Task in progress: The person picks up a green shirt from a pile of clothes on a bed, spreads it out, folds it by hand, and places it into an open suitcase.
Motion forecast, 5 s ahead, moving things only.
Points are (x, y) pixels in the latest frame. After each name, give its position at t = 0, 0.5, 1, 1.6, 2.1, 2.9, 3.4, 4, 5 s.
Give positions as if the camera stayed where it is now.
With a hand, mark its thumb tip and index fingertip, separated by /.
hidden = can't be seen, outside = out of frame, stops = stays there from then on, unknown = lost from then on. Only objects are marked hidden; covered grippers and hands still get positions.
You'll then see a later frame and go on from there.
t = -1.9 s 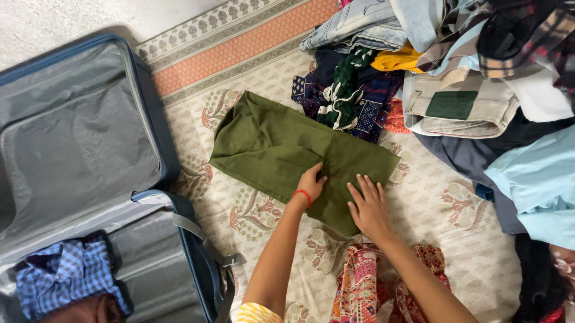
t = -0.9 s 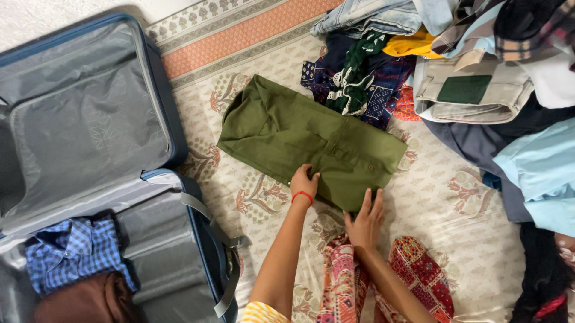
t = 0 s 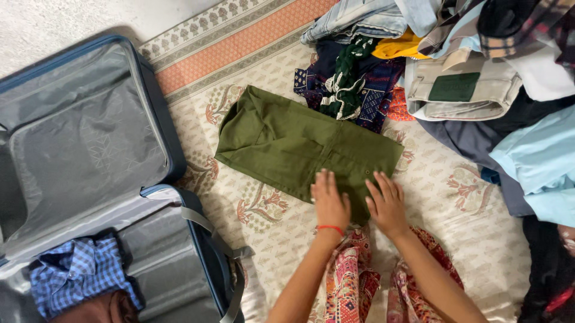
olive green button-up shirt: (307, 153) (305, 148) (310, 150) (325, 167) (319, 178) (297, 148) (292, 146) (282, 142) (284, 136)
left hand: (342, 194)/(327, 171) (370, 199)/(346, 178) (366, 213)/(350, 186) (370, 245)/(361, 210) (343, 254)/(343, 226) (264, 162)/(255, 161) (248, 165)/(247, 163) (228, 141)/(228, 141) (279, 149)/(251, 143)
right hand: (366, 199)/(368, 181) (360, 151)/(366, 125) (386, 165)/(393, 161) (396, 194)/(399, 187) (384, 201)/(384, 194) (303, 130)/(303, 125) (287, 109)/(292, 103) (281, 87)/(286, 84) (280, 139)/(278, 118)

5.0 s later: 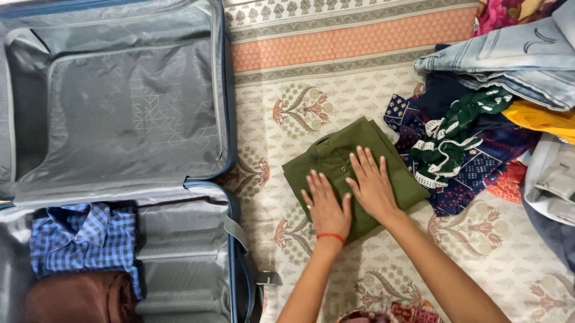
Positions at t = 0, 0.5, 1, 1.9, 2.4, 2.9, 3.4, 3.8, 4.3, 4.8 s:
olive green button-up shirt: (355, 179) (350, 182) (342, 184) (346, 214) (333, 229) (331, 231) (333, 232) (331, 232) (329, 231) (333, 226)
left hand: (344, 192)/(315, 173) (343, 201)/(320, 180) (368, 169)/(330, 160) (322, 216)/(336, 215) (292, 232)/(288, 221) (285, 234)/(274, 225) (316, 184)/(307, 176) (311, 179)/(304, 169) (318, 206)/(304, 187) (279, 194)/(271, 195)
right hand: (349, 180)/(354, 154) (381, 166)/(393, 152) (365, 185)/(361, 155) (393, 180)/(384, 175) (381, 216)/(380, 216) (377, 226)/(391, 210) (348, 217)/(336, 202) (343, 220)/(338, 206) (339, 194)/(333, 178) (374, 187)/(380, 186)

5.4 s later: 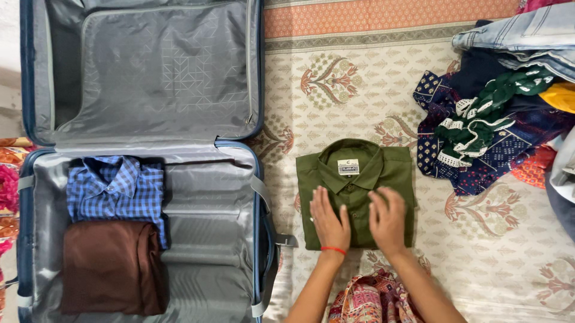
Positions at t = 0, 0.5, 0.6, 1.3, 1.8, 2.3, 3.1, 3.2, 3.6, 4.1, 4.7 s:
olive green button-up shirt: (355, 196) (354, 196) (353, 197) (353, 197) (355, 195) (354, 194) (354, 194) (354, 195) (357, 196) (357, 200) (366, 238)
left hand: (341, 204)/(320, 187) (357, 210)/(326, 191) (356, 210)/(326, 191) (303, 211)/(293, 199) (307, 210)/(308, 204) (309, 209)/(309, 207) (304, 191)/(297, 188) (311, 190)/(303, 188) (317, 188)/(309, 184) (320, 192)/(314, 185) (317, 229)/(312, 214)
right hand: (369, 202)/(371, 190) (351, 186)/(351, 180) (351, 180)/(353, 174) (402, 204)/(414, 195) (405, 197)/(411, 195) (400, 196)/(402, 194) (399, 183)/(411, 178) (395, 183)/(410, 177) (394, 187)/(395, 182) (394, 192)/(395, 187) (417, 230)/(415, 218)

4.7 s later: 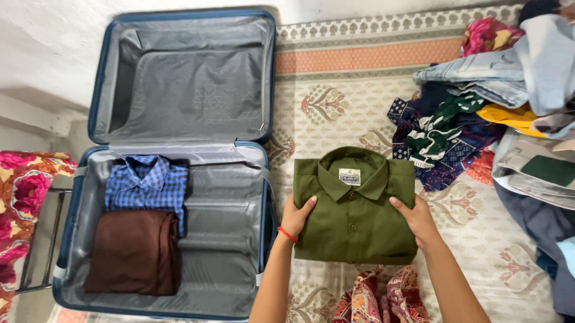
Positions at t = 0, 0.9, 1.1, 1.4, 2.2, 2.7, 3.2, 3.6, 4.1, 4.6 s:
olive green button-up shirt: (354, 208) (378, 292) (380, 311) outside outside outside (276, 320) (211, 298) (154, 250) (168, 219)
left hand: (315, 198)/(312, 190) (308, 285)/(308, 257) (305, 310)/(304, 278) outside/(305, 307) outside/(228, 312) outside/(201, 302) outside/(189, 296) (130, 310)/(132, 279) (104, 259)/(103, 242) (126, 223)/(121, 214)
right hand: (392, 200)/(391, 194) (444, 280)/(436, 260) (450, 298)/(445, 274) outside/(451, 299) outside/(386, 306) outside/(352, 308) (334, 307)/(338, 286) (259, 285)/(266, 267) (182, 243)/(194, 233) (190, 212)/(197, 206)

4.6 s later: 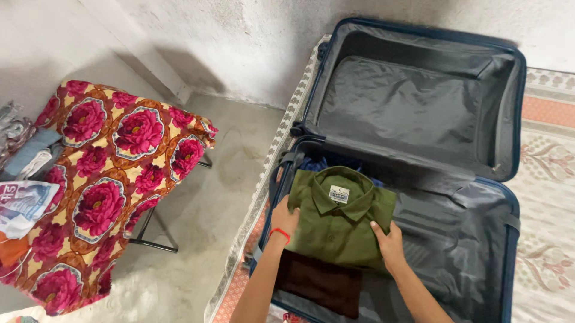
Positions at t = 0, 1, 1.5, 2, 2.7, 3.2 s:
olive green button-up shirt: (339, 219) (349, 208) (349, 207) (349, 207) (343, 200) (343, 200)
left hand: (299, 208)/(293, 196) (314, 188)/(307, 176) (325, 189)/(323, 169) (329, 192)/(321, 173) (326, 206)/(312, 187) (322, 217)/(307, 198)
right hand: (373, 222)/(374, 217) (377, 202)/(382, 199) (357, 203)/(370, 184) (357, 203)/(372, 183) (339, 235)/(346, 213) (344, 244)/(351, 221)

